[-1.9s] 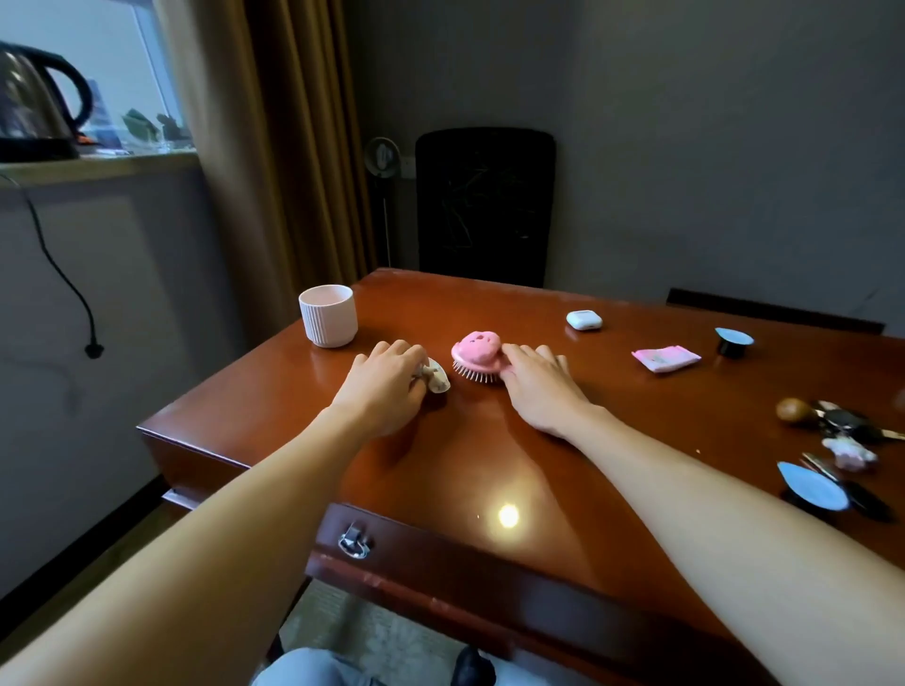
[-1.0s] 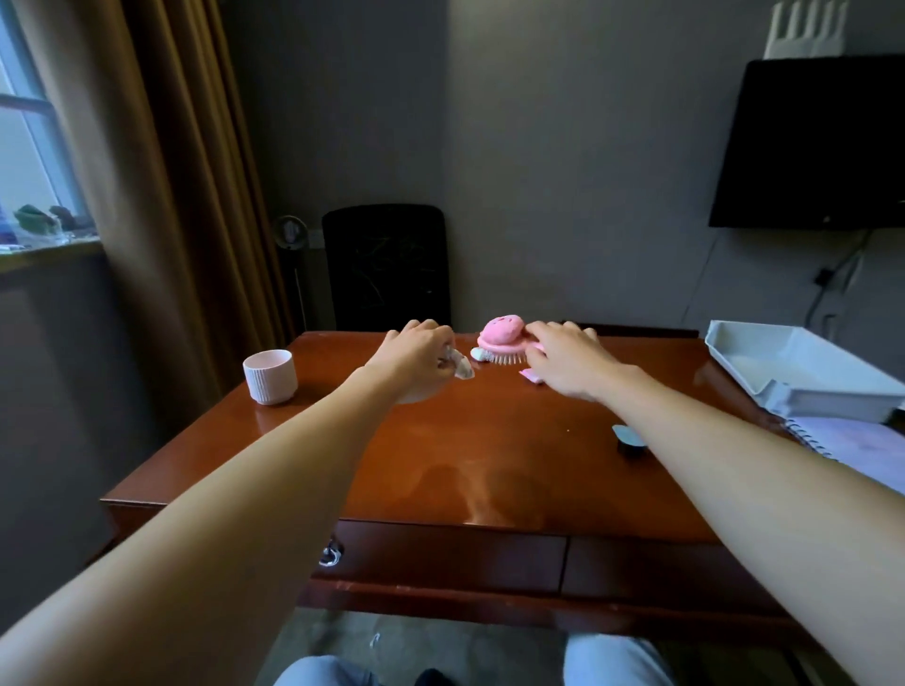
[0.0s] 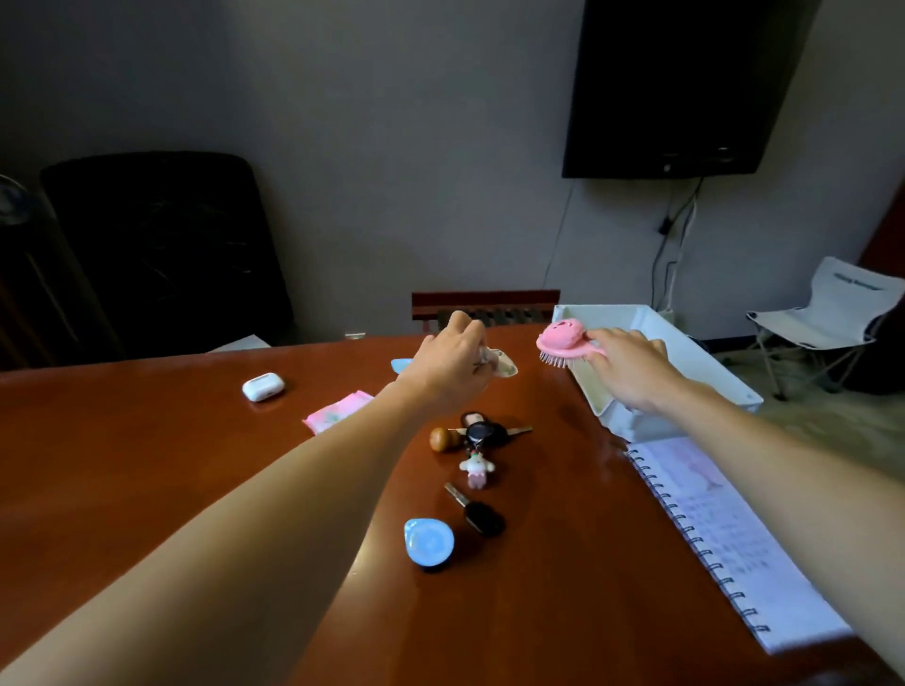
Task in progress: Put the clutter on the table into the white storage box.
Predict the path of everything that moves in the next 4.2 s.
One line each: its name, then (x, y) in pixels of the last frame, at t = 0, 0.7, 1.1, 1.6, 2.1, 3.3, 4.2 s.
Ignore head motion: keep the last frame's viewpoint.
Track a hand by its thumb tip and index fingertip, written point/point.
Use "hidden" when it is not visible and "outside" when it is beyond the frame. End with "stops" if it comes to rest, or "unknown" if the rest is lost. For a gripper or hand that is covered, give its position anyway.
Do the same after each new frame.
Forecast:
pink hairbrush: (566, 342) (619, 327) (615, 336) (577, 335) (582, 336) (581, 344) (581, 344)
white fabric scrunchie: (498, 362) (590, 341) (595, 358) (552, 356) (550, 350) (539, 354) (539, 354)
left hand: (490, 358)/(481, 346) (589, 338)/(588, 325) (592, 350)/(592, 340) (551, 357)/(540, 349) (549, 363)/(544, 344) (399, 494)/(406, 466) (426, 453)/(454, 422)
right hand: (593, 348)/(587, 338) (644, 327)/(639, 332) (637, 342)/(626, 338) (599, 347)/(595, 344) (596, 346)/(601, 349) (481, 494)/(466, 464) (488, 481)/(473, 448)

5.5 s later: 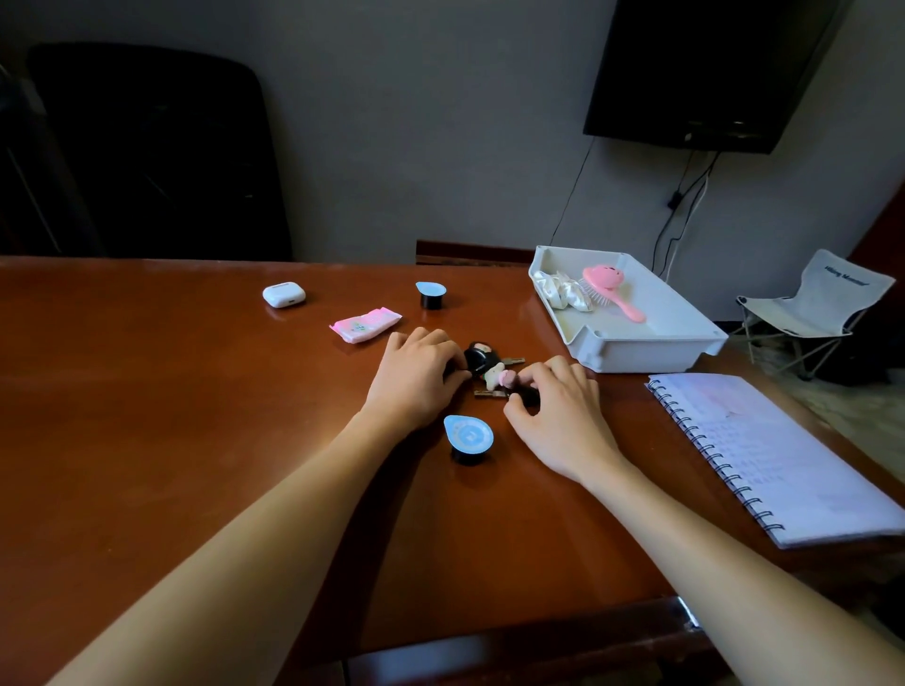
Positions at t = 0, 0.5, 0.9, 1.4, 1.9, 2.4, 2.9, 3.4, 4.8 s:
key bunch with charms: (485, 364) (479, 363) (471, 368) (475, 364) (491, 313) (563, 262) (594, 270) (576, 316) (582, 319)
single black-headed key: (518, 396) (517, 396) (516, 394) (529, 381) (586, 312) (645, 272) (653, 293) (626, 308) (626, 324)
left hand: (468, 365)/(465, 355) (449, 355)/(451, 354) (439, 348)/(455, 349) (456, 338)/(454, 346) (493, 265)/(491, 272) (551, 207)/(556, 217) (594, 221)/(592, 228) (574, 278)/(570, 281) (457, 334)/(462, 330)
right hand: (514, 396)/(519, 387) (509, 398)/(525, 390) (510, 393)/(505, 382) (523, 379)/(513, 373) (584, 309)/(570, 305) (643, 268)/(632, 265) (650, 291)/(643, 289) (626, 300)/(616, 303) (542, 363)/(527, 354)

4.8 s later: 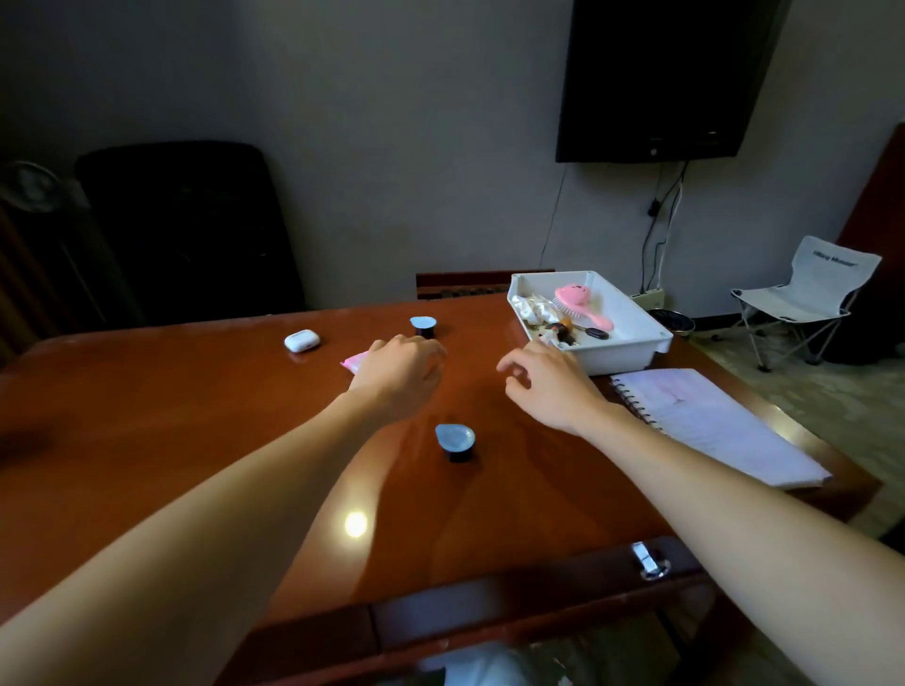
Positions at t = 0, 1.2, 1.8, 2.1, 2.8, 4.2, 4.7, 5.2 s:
black pod with blue lid: (455, 441) (470, 374) (473, 355) (471, 354) (471, 352) (608, 314) (597, 338) (593, 332)
black pod with blue lid: (423, 327) (423, 327) (427, 322) (426, 334) (441, 350) (531, 306) (574, 343) (573, 343)
left hand: (437, 359)/(443, 355) (416, 389)/(409, 379) (443, 348)/(434, 313) (441, 348)/(436, 327) (443, 348)/(438, 337) (545, 311)/(534, 297) (580, 342)/(576, 334) (574, 341)/(574, 327)
right hand: (507, 375)/(496, 368) (457, 374)/(460, 346) (457, 357)/(462, 329) (456, 356)/(465, 341) (463, 355)/(474, 355) (591, 320)/(596, 314) (592, 340)/(593, 332) (603, 327)/(601, 339)

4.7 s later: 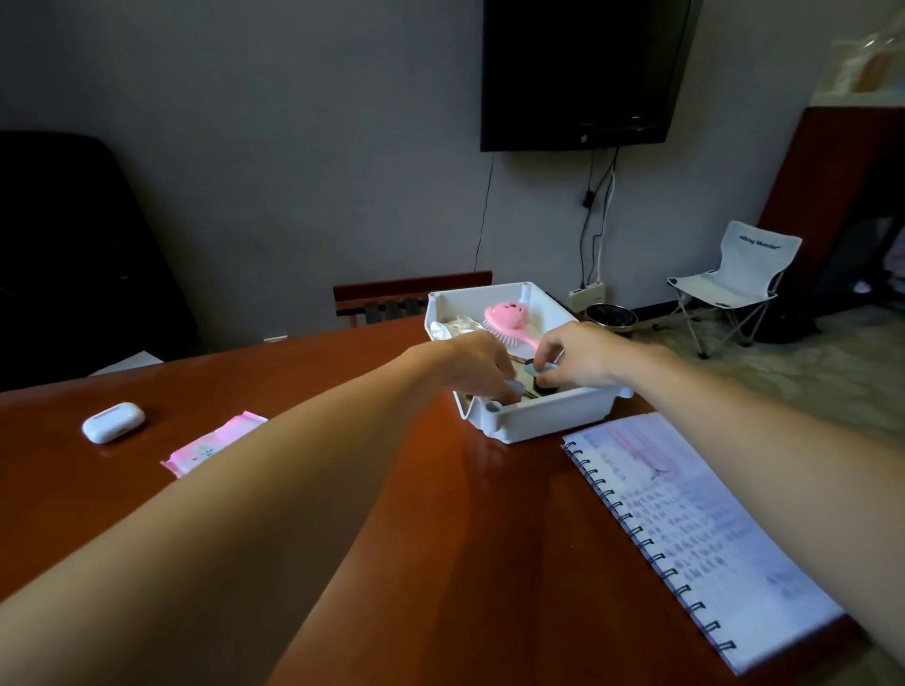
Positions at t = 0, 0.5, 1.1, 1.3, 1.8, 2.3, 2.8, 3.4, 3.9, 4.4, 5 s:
black pod with blue lid: (512, 389) (511, 387) (514, 386) (521, 373) (518, 372) stops
white earbuds case: (113, 421) (113, 421) (113, 421) (113, 421) (113, 421) (113, 421) (113, 421) (113, 421) (113, 421) (121, 421) (116, 458)
left hand: (519, 393)/(514, 378) (512, 390)/(510, 367) (507, 375)/(516, 377) (506, 375)/(519, 386) (499, 357)/(495, 373) (405, 406)/(407, 380) (173, 536)/(188, 472) (53, 574)/(66, 522) (93, 477)/(85, 420) (117, 454)/(117, 416) (93, 469)/(92, 445)
right hand: (535, 383)/(536, 371) (549, 365)/(547, 380) (552, 366)/(543, 368) (558, 362)/(549, 369) (550, 345)/(541, 352) (490, 382)/(469, 370) (309, 463)/(292, 429) (163, 533)/(178, 462) (169, 484)/(175, 447) (183, 476)/(199, 454) (196, 471)/(200, 417)

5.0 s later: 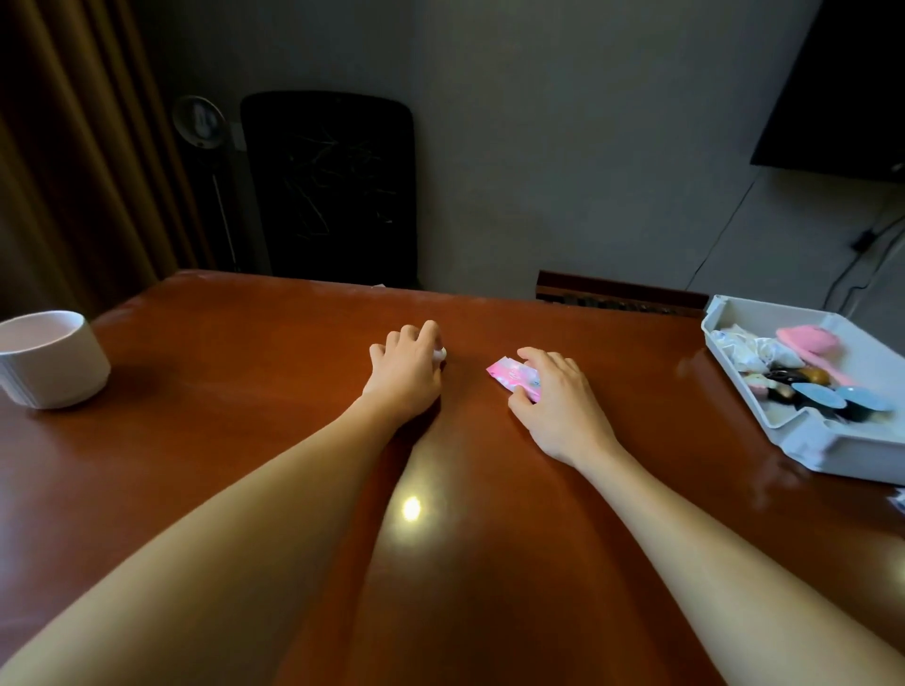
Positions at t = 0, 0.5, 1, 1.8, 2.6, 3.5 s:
pink wipes packet: (516, 376) (533, 391) (705, 367) (900, 396) (862, 431) hidden
white earbuds case: (438, 355) (443, 388) (599, 374) (788, 384) (784, 407) hidden
left hand: (438, 356)/(438, 339) (438, 387)/(447, 373) (615, 374)/(616, 364) (817, 379)/(807, 369) (795, 407)/(805, 401) (848, 410)/(801, 408)
right hand: (514, 384)/(521, 343) (537, 405)/(531, 357) (735, 383)/(713, 357) outside/(888, 375) (904, 420)/outside (894, 413)/(869, 424)

